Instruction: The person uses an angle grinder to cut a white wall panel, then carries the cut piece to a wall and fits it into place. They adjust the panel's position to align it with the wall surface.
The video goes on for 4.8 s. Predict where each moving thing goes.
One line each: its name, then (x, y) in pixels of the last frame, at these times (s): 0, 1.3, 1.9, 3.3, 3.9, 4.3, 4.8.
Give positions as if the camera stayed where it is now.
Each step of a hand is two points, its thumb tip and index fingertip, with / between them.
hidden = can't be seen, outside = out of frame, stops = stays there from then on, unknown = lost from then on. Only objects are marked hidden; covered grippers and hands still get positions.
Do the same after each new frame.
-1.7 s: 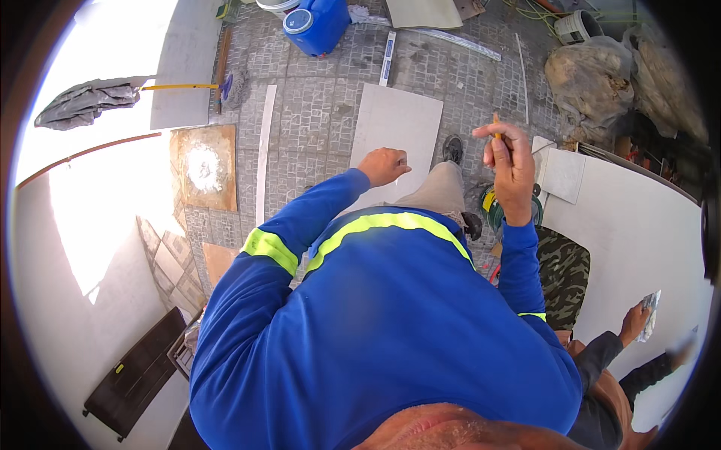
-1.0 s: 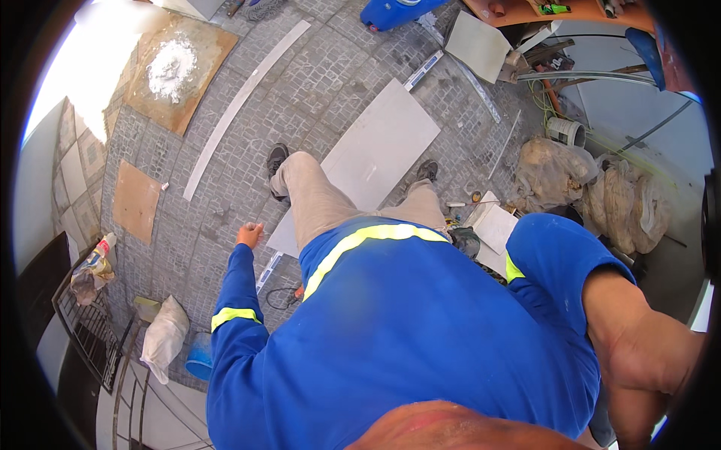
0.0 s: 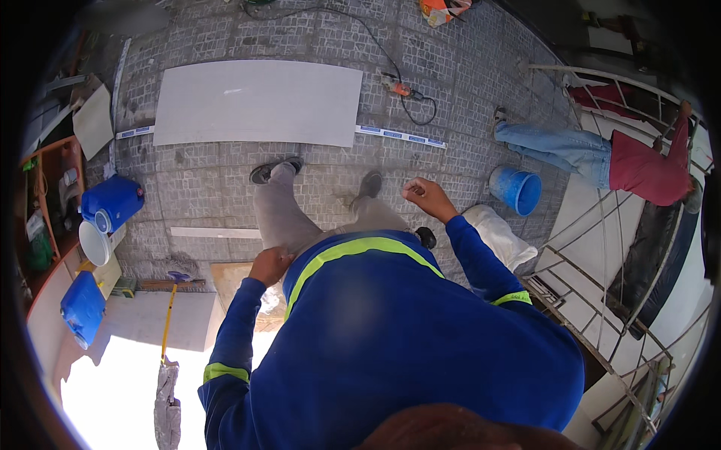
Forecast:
orange angle grinder: (395, 85) (393, 89) (254, 154) (255, 220) (262, 222) (259, 222) (224, 201)
left hand: (294, 258)/(285, 260) (367, 196)/(363, 194) (252, 159)/(267, 144) (266, 205)/(278, 197) (253, 222)/(270, 200) (251, 220)/(266, 201) (285, 215)/(291, 210)
right hand: (408, 191)/(409, 186) (402, 102)/(408, 94) (292, 165)/(287, 141) (302, 219)/(293, 195) (309, 224)/(297, 200) (310, 225)/(300, 201) (274, 207)/(266, 176)

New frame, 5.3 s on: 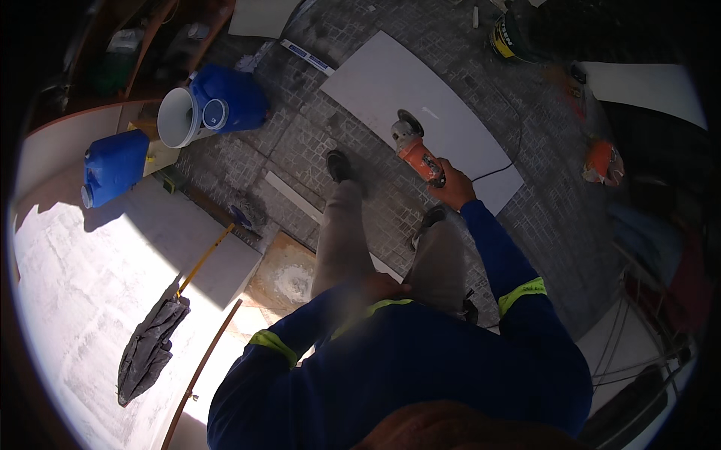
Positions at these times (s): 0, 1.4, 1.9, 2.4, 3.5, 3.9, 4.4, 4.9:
orange angle grinder: (418, 153) (329, 92) (329, 92) hidden (329, 93) (332, 95) (335, 98) (340, 101)
left hand: (409, 286)/(398, 291) (343, 169)/(339, 152) (344, 169)/(340, 151) (344, 169)/(340, 151) (344, 170)/(340, 151) (345, 169)/(342, 151) (350, 169)/(345, 151) (349, 169)/(348, 150)
right hand: (429, 188)/(437, 160) (341, 111)/(344, 93) (341, 111)/(344, 93) unknown

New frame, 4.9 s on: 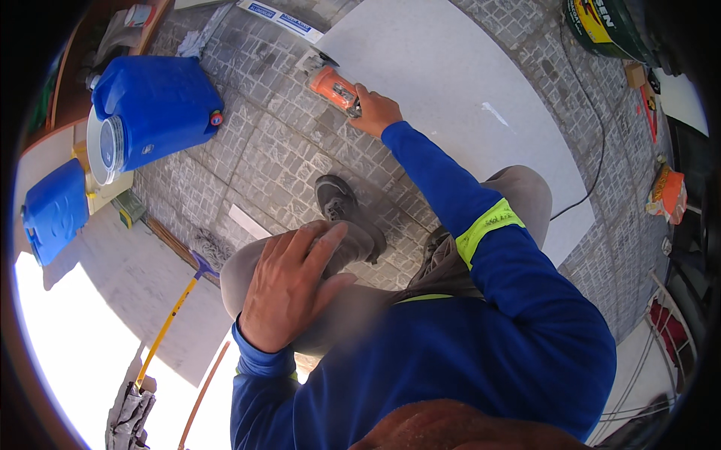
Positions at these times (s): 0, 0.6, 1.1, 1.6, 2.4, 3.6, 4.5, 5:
orange angle grinder: (332, 87) (341, 92) (348, 98) (354, 101) (340, 91) (300, 152) (379, 99) (381, 102)
left hand: (344, 278)/(340, 226) (362, 282)/(353, 229) (362, 282)/(359, 230) (368, 282)/(365, 232) (390, 271)/(380, 245) (537, 219)/(522, 217) (583, 146)/(559, 130) (577, 137)/(550, 126)
right hand: (353, 121)/(360, 87) (363, 128)/(369, 94) (370, 134)/(376, 100) (376, 138)/(382, 104) (378, 124)/(378, 83) (356, 128)/(315, 96) (409, 84)/(380, 74) (411, 85)/(381, 76)

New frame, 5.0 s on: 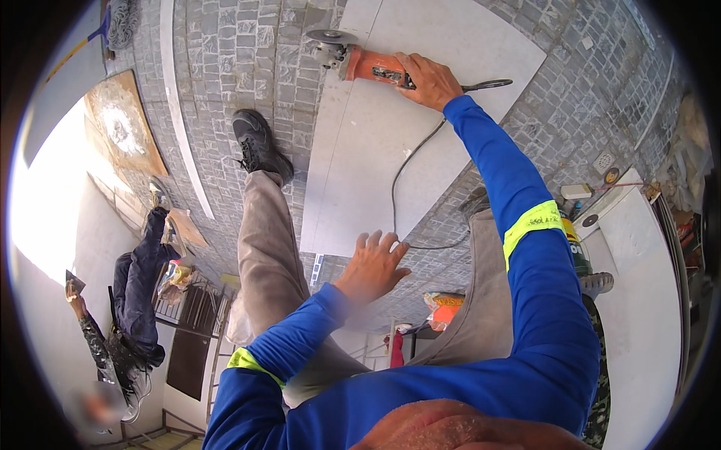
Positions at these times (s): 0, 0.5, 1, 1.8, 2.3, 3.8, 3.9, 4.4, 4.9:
orange angle grinder: (367, 64) (368, 63) (367, 61) (373, 63) (381, 64) (489, 193) (532, 179) (595, 158) (590, 154)
left hand: (405, 272)/(405, 247) (403, 269)/(403, 244) (404, 268)/(404, 243) (404, 269)/(404, 243) (405, 268)/(404, 243) (390, 246)/(383, 226) (379, 265)/(372, 247) (388, 276)/(377, 265) (417, 264)/(406, 255)
right hand: (400, 86)/(399, 54) (400, 86)/(399, 53) (399, 84)/(399, 52) (405, 87)/(406, 54) (411, 90)/(414, 57) (442, 217)/(453, 212) (486, 190)/(493, 193) (575, 145)/(583, 162) (572, 153)/(583, 166)

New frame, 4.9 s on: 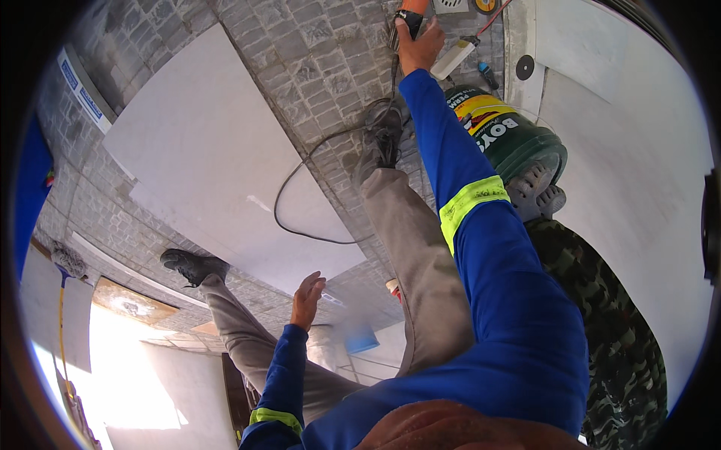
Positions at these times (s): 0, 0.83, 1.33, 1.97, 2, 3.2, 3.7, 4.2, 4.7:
large white wall panel: (225, 174) (225, 174) (225, 174) (225, 174) (225, 174) (225, 174) (225, 174) (222, 292) hidden
small white panel offcut: (119, 157) (119, 157) (119, 157) (119, 157) (119, 157) (162, 285) (256, 303) (306, 227) hidden
white power strip: (454, 57) (446, 42) (427, 49) (436, 74) stops
left hand: (320, 281)/(319, 274) (431, 43)/(426, 56) (427, 60)/(419, 72) (219, 222)/(211, 220) (199, 224)/(192, 222) (197, 278)/(198, 263) (187, 204)/(182, 198) (229, 349)/(224, 337) outside
right hand: (402, 29)/(437, 25) (459, 67)/(455, 65) (488, 93)/(484, 81) (318, 187)/(305, 173) (315, 195)/(302, 182) (190, 271)/(191, 257) (320, 267)/(317, 248) (299, 204)/(307, 185) unknown

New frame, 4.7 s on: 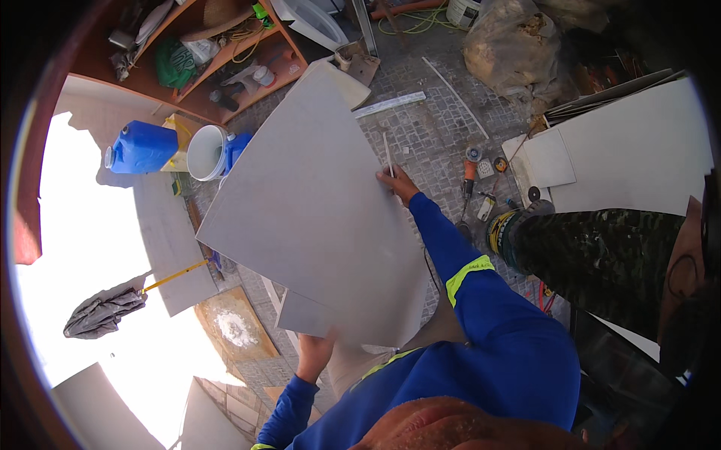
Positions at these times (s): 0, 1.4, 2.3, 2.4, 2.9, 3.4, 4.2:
large white wall panel: (321, 214) outside outside outside outside outside hidden
small white panel offcut: (388, 154) hidden outside outside outside outside (372, 142)

